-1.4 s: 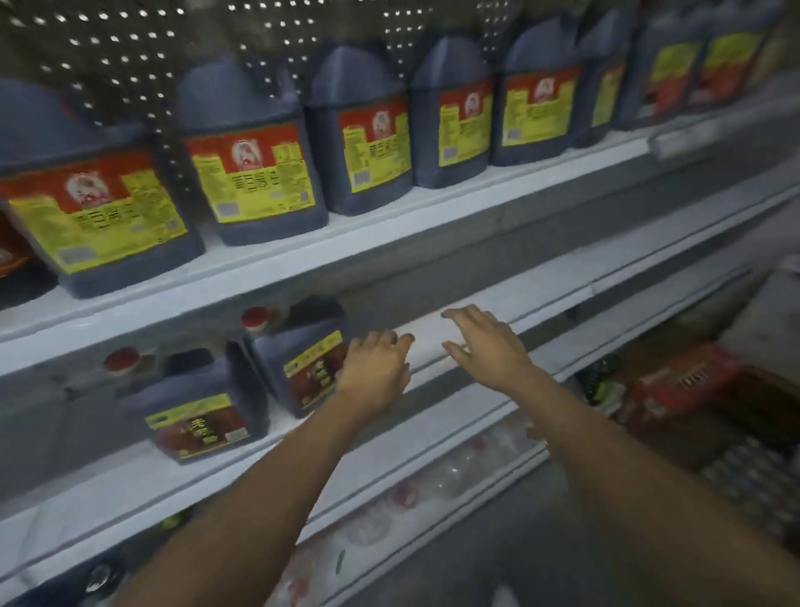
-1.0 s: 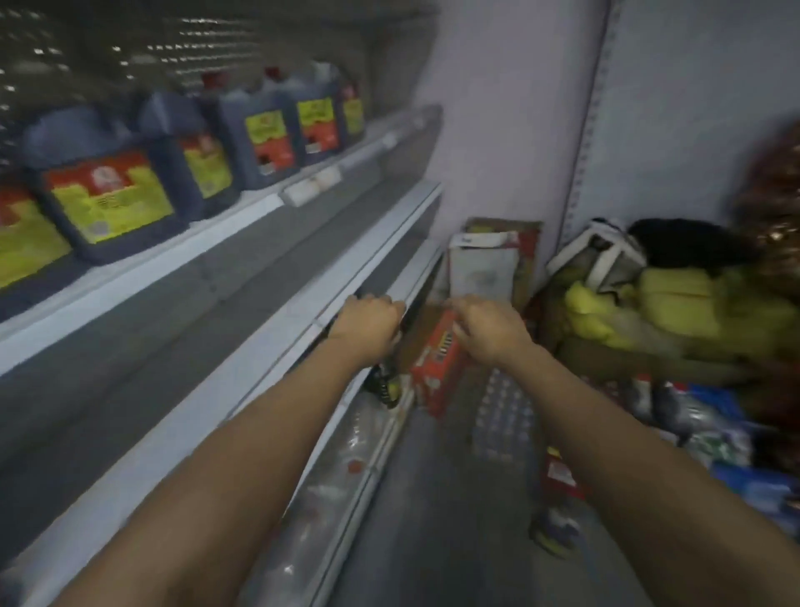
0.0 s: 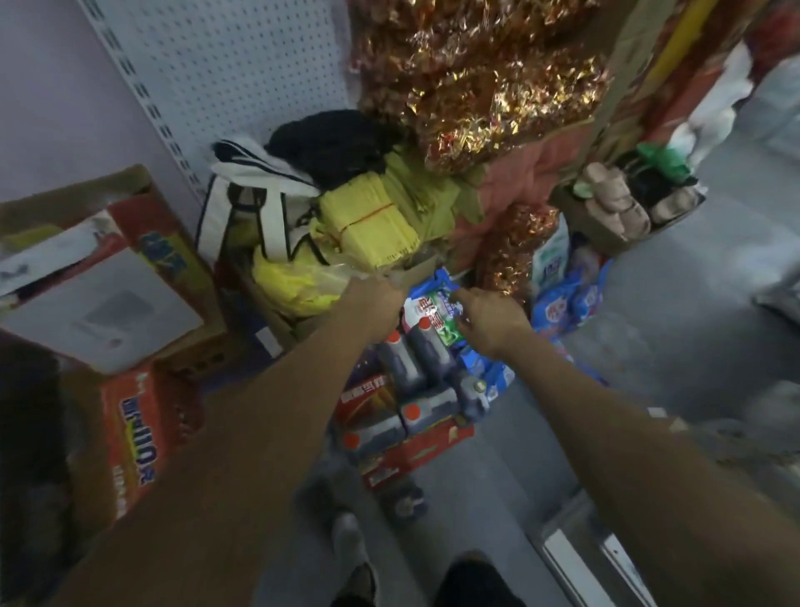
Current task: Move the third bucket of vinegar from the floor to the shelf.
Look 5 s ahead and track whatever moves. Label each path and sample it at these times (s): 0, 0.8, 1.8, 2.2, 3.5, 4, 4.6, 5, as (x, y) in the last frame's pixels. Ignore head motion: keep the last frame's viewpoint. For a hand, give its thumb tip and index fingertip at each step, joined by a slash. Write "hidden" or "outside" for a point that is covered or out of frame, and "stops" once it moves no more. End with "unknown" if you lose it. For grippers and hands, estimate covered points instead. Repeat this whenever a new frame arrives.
dark vinegar jug with red cap: (400, 363) (398, 356) (196, 82) outside hidden hidden hidden hidden
left hand: (393, 311)/(396, 301) (381, 361)/(382, 334) (171, 92)/(128, 50) unknown
right hand: (456, 318)/(454, 301) (400, 368)/(407, 357) (223, 107)/(250, 38) outside unknown

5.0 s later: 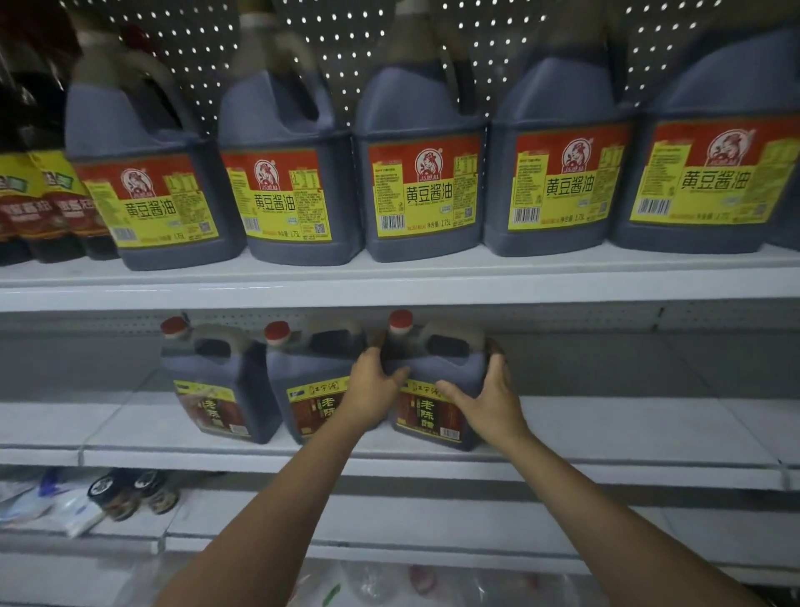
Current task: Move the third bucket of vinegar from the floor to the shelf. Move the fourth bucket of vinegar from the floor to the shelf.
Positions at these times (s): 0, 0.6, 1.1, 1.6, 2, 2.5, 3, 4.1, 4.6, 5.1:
left hand: (406, 370)/(396, 355) (565, 460)/(578, 424) unknown
right hand: (439, 383)/(478, 355) (608, 455)/(616, 418) unknown

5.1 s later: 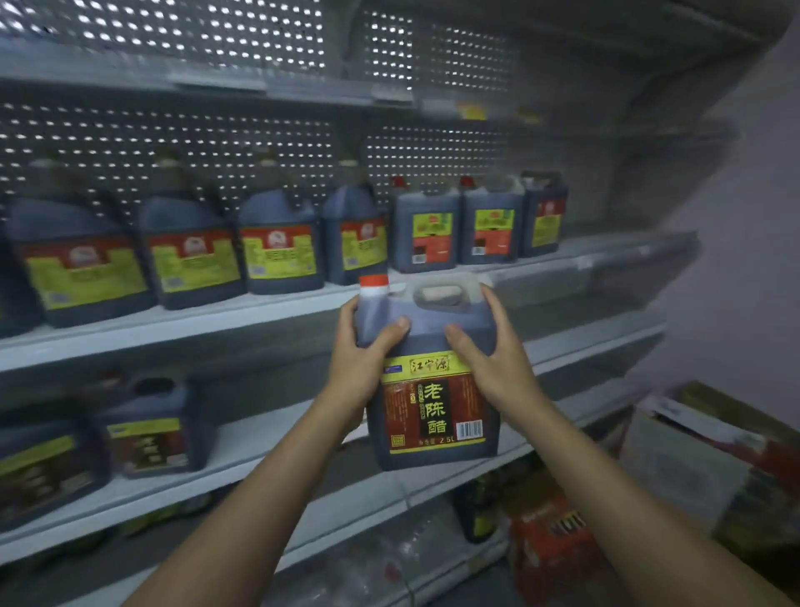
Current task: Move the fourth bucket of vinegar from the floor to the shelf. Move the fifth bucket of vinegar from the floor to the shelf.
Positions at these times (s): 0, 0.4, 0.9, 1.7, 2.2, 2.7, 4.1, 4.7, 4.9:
dark vinegar jug with red cap: (429, 372) (251, 406) (268, 396) (268, 390) (263, 390) (255, 388) hidden hidden hidden
left hand: (409, 320)/(377, 297) (231, 369)/(210, 348) (248, 372)/(236, 367) (252, 369)/(241, 382) (251, 378)/(229, 384) (239, 407)/(238, 383) outside outside outside
right hand: (448, 326)/(477, 281) (265, 377)/(299, 336) (274, 375)/(297, 339) (275, 382)/(296, 363) (271, 377)/(287, 342) (284, 392)/(294, 362) outside outside outside

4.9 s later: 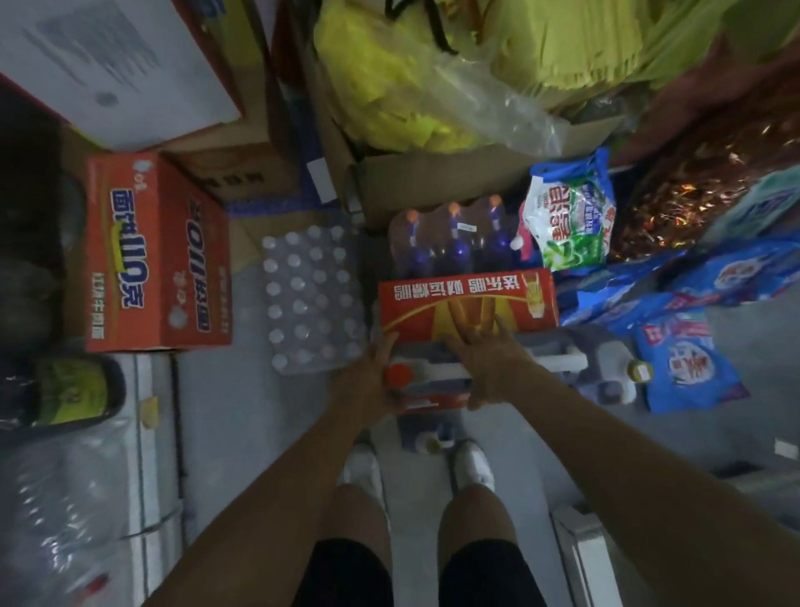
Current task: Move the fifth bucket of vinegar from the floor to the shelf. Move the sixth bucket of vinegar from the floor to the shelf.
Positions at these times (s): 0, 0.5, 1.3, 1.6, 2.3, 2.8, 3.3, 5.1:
dark vinegar jug with red cap: (428, 373) (420, 351) hidden hidden hidden hidden hidden hidden
left hand: (411, 409)/(395, 329) (407, 389)/(393, 329) unknown
right hand: (464, 394)/(441, 319) (464, 376)/(432, 320) unknown

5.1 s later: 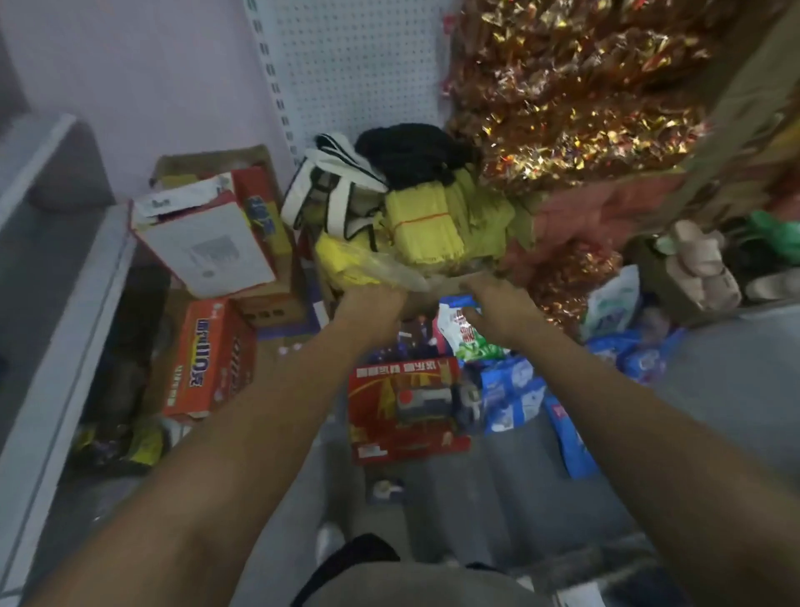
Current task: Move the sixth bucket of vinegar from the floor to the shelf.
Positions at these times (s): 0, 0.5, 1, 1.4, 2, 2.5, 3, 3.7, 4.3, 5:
dark vinegar jug with red cap: (425, 403) (425, 403) (417, 403) (402, 381) (320, 202) outside outside outside outside outside
right hand: (464, 309)/(462, 285) (441, 388)/(445, 359) (436, 414)/(428, 387) (412, 388)/(409, 364) (334, 211)/(358, 147) outside outside outside outside outside

